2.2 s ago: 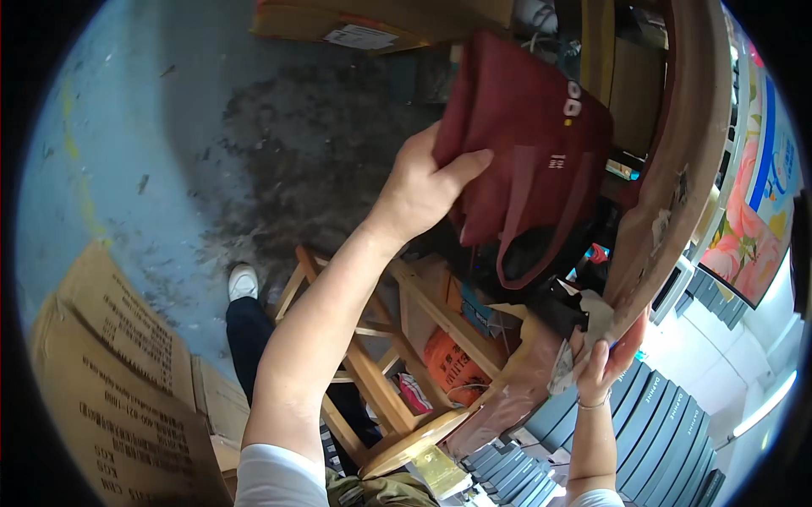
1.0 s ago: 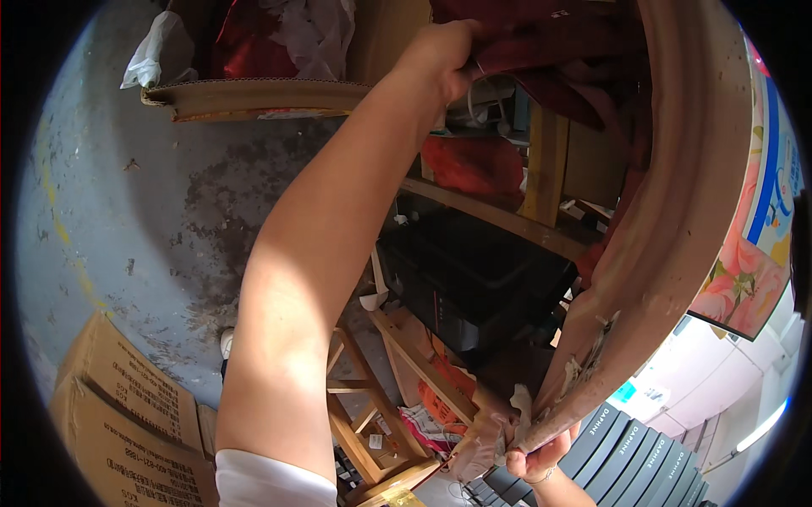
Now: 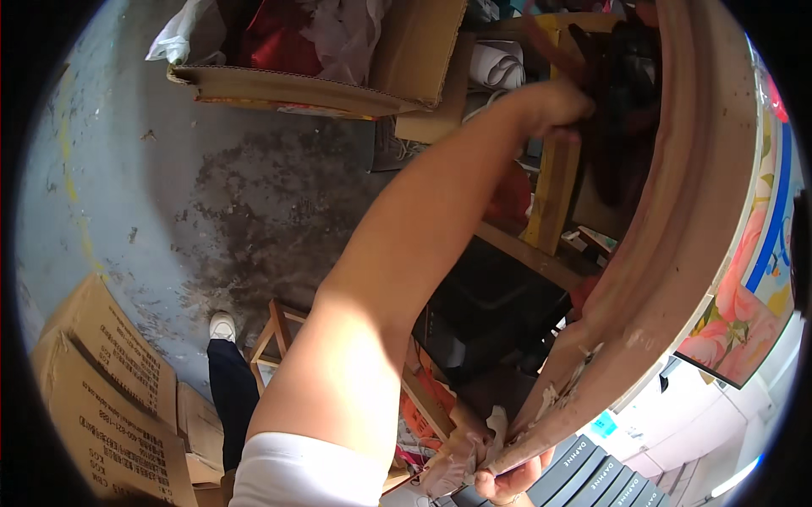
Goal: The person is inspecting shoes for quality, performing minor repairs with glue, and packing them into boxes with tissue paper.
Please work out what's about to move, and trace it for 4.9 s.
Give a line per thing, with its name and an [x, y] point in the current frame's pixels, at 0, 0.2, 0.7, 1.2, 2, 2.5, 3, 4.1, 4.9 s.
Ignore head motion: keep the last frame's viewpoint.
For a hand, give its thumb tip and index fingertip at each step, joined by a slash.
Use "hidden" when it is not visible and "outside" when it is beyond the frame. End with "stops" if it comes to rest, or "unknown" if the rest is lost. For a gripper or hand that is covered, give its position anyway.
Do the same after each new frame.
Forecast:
silver glitter high-heeled shoe: hidden hidden hidden hidden outside [496, 487] outside [506, 501] [510, 479]
thin white plastic shoe wrap: hidden hidden hidden hidden outside [513, 490] outside [540, 496] [547, 421]
left hand: [600, 109]/[602, 108] [591, 99]/[580, 93] [497, 155]/[491, 146] [236, 487]/[238, 475] outside outside [487, 499]/[484, 496] [499, 497]/[492, 497] [506, 483]/[498, 479]
right hand: [479, 474]/[536, 441] [477, 477]/[534, 449] [480, 451]/[528, 433] [482, 458]/[527, 451] outside [472, 482]/[474, 478] [495, 506]/[500, 502] [533, 477]/[533, 475] [534, 410]/[534, 404]

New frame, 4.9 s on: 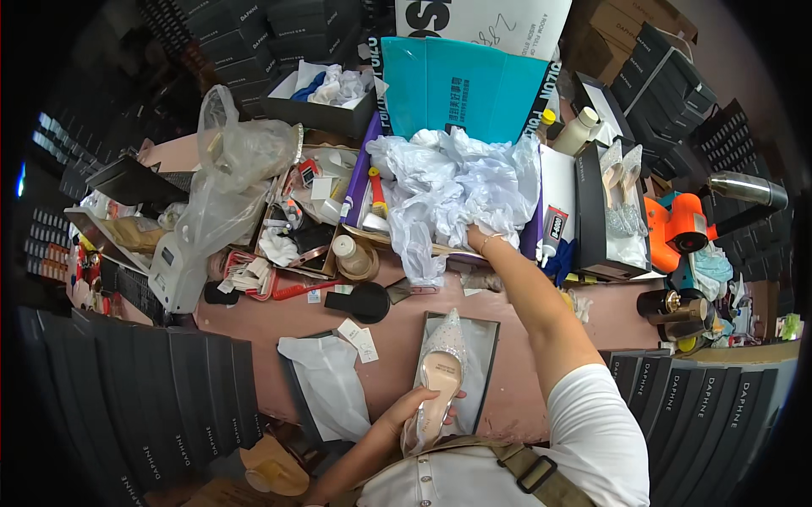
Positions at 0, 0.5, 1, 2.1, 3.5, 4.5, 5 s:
silver glitter high-heeled shoe: [438, 380] [430, 386] [425, 437] [512, 408] [517, 424] stops
silver glitter high-heeled shoe: hidden hidden hidden hidden [426, 403] [505, 432] [503, 379]
white tissue paper sheet: [475, 361] [475, 361] [475, 361] [475, 361] [435, 379] [451, 469] [439, 412]
left hand: [436, 391]/[455, 387] [399, 378]/[440, 369] [374, 363]/[404, 364] [448, 388]/[443, 366] [420, 411]/[438, 398] [399, 468]/[406, 440] [450, 417]/[449, 405]
right hand: [462, 229]/[463, 222] [427, 394]/[427, 378] [379, 416]/[392, 392] [506, 365]/[507, 349] [490, 379]/[488, 367] [522, 432]/[512, 410] [519, 405]/[536, 383]

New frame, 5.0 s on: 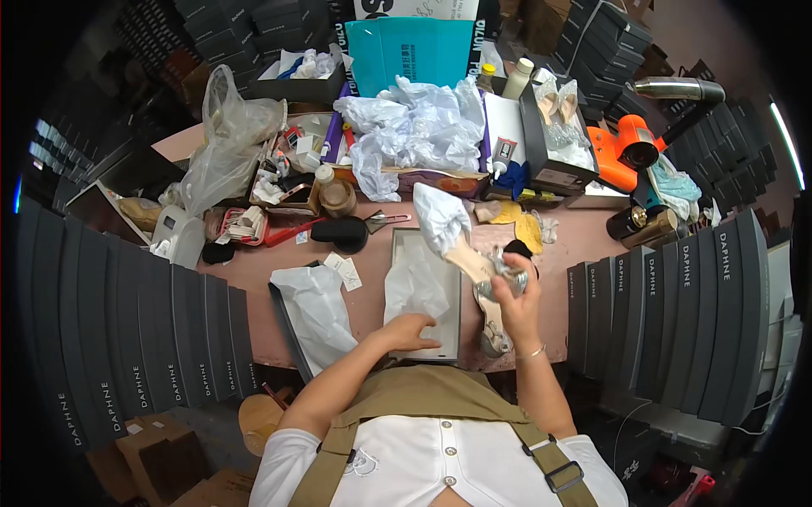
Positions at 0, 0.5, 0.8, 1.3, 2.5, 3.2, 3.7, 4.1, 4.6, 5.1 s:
silver glitter high-heeled shoe: [491, 317] [491, 317] [491, 317] [491, 317] [491, 317] [491, 317] [491, 307] [482, 299] [459, 311] [463, 320]
silver glitter high-heeled shoe: [472, 257] [406, 331] [412, 340] [412, 335] [413, 327] [404, 330] [406, 321] [394, 309] [387, 319] [381, 325]
thin white plastic shoe wrap: [440, 215] [403, 273] [421, 286] [404, 274] [437, 269] stops
white tissue paper sheet: [416, 292] [449, 320] stops
left hand: [434, 326]/[433, 319] [391, 299]/[416, 300] [386, 304]/[419, 313] [396, 308]/[431, 316] [376, 309]/[407, 297] [368, 313]/[394, 297] [400, 311]/[418, 315] [391, 305]/[404, 307] [386, 319]/[397, 316] [380, 324]/[392, 323]
right hand: [492, 281]/[505, 262] [408, 309]/[407, 302] [431, 314]/[432, 316] [436, 281]/[437, 277] [376, 288]/[385, 291] [373, 306]/[381, 295] [496, 326]/[498, 321] [488, 330]/[482, 318] [471, 341]/[465, 326] [475, 345]/[468, 328]

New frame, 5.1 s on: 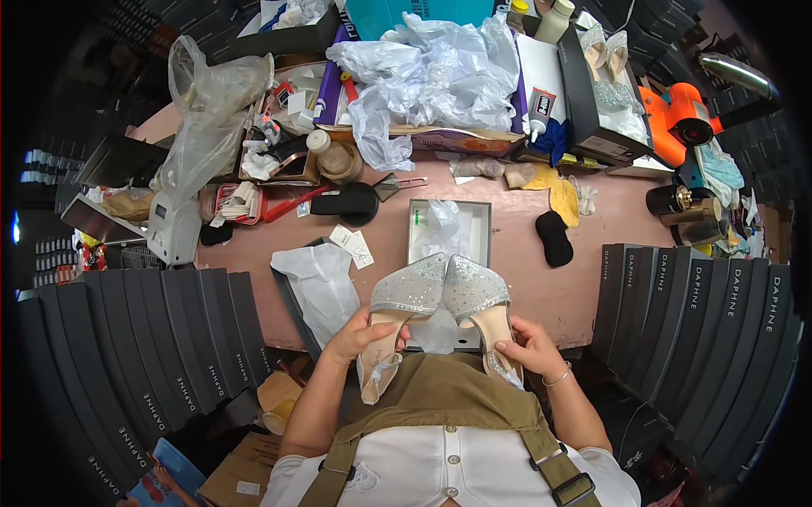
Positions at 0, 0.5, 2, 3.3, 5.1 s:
silver glitter high-heeled shoe: [487, 319] [485, 327] [513, 281] stops
silver glitter high-heeled shoe: [393, 323] [391, 332] [509, 419] [419, 435] [409, 444]
silver and red glue tube: [540, 108] [540, 108] [540, 108] [540, 108] [533, 248]
left hand: [392, 325]/[406, 318] [393, 339]/[406, 339] [518, 427]/[525, 403] [458, 367]/[471, 361] [403, 363]/[418, 376]
right hand: [499, 345]/[492, 322] [503, 357]/[496, 337] [605, 493]/[629, 461] [553, 178]/[550, 164] [550, 224]/[514, 214]

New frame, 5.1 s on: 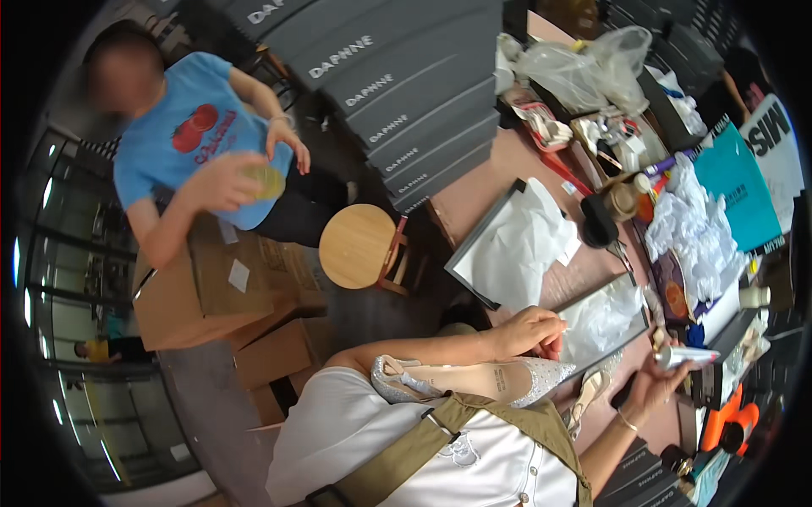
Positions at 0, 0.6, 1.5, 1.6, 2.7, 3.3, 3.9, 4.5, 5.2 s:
silver glitter high-heeled shoe: [469, 380] [432, 401] [467, 376] [468, 373] [464, 377] stops
silver and red glue tube: [685, 356] [560, 307] [641, 416] [642, 415] [621, 409] [621, 409] [622, 408] [625, 369] [589, 350]
small white glue cap: [563, 330] hidden hidden hidden hidden hidden hidden [539, 333] [543, 333]
left hand: [568, 330]/[555, 349] [503, 338]/[495, 347] [522, 372]/[536, 362] stops
right hand: [683, 363]/[674, 340] [565, 316]/[550, 273] [609, 424]/[621, 393] [611, 423]/[623, 391] [583, 409]/[604, 384] unknown

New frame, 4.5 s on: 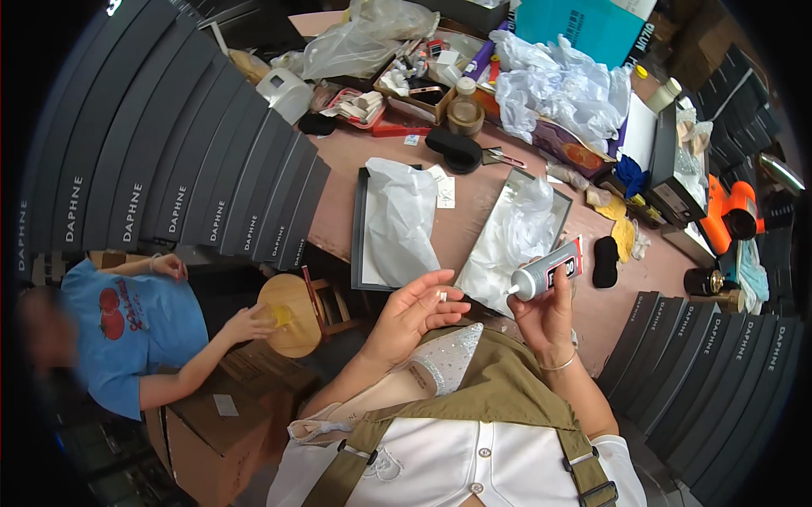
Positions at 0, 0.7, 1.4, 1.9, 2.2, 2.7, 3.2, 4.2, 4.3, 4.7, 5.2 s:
silver glitter high-heeled shoe: [396, 387] [399, 384] [399, 385] [400, 386] [400, 382] [428, 365] [419, 407] [392, 359] [427, 368] [442, 347] [450, 339]
silver and red glue tube: [548, 270] [504, 274] [504, 275] [519, 275] [526, 276] [541, 265] [577, 145] hidden hidden hidden hidden
left hand: [435, 290]/[452, 284] [436, 287]/[438, 284] [439, 288]/[441, 284] [436, 284]/[436, 284] [438, 282]/[437, 283] [468, 272]/[468, 272] [422, 333]/[447, 327] [423, 342]/[448, 297] [456, 353]/[489, 314] [473, 337]/[490, 298] [484, 322]/[500, 286]
right hand: [563, 264]/[535, 260] [511, 267]/[483, 272] [510, 268]/[482, 271] [516, 276]/[499, 265] [515, 280]/[508, 263] [519, 269]/[518, 250] [584, 130]/[574, 141] [601, 295]/[598, 293] [588, 291]/[585, 290] [564, 216]/[572, 203] [628, 184]/[630, 178]

